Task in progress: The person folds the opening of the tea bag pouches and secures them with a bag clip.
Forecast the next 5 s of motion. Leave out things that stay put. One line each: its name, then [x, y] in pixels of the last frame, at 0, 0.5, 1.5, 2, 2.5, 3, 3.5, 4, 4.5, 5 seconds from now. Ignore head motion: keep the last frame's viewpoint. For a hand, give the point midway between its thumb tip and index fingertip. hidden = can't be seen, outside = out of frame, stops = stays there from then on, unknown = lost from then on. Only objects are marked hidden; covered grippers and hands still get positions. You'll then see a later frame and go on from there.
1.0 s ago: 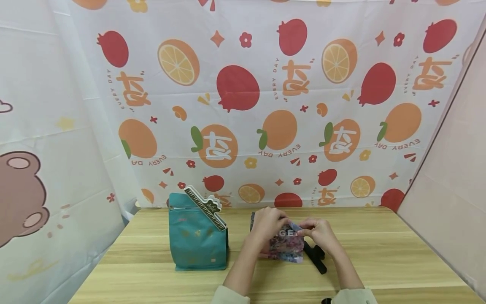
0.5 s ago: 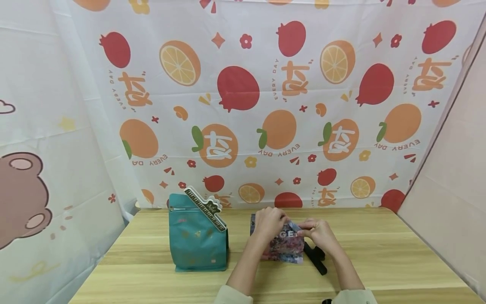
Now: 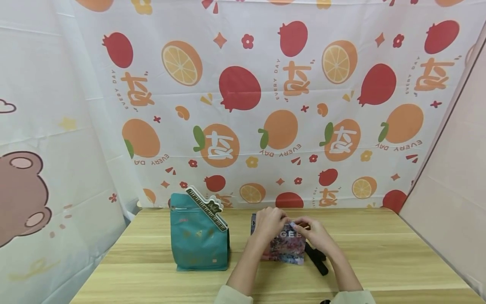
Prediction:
left hand: [277, 220] [277, 219] [273, 222] [272, 222] [271, 224] stops
right hand: [280, 226] [280, 227] [279, 229] [276, 230] [275, 231] [275, 230] [278, 234] [277, 233] [278, 233] [296, 234]

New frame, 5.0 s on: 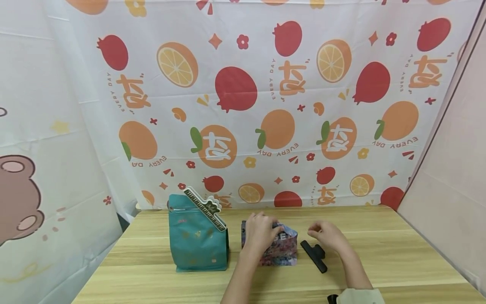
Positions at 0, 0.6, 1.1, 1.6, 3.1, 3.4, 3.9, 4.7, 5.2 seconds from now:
black bag clip: [315, 256] [315, 256] [317, 252] [312, 227] [301, 212] [299, 211] [296, 216] [289, 221] [285, 225]
right hand: [296, 233] [308, 253] [307, 245] [304, 223] [294, 209] [292, 208] [289, 211] [285, 216] [279, 220]

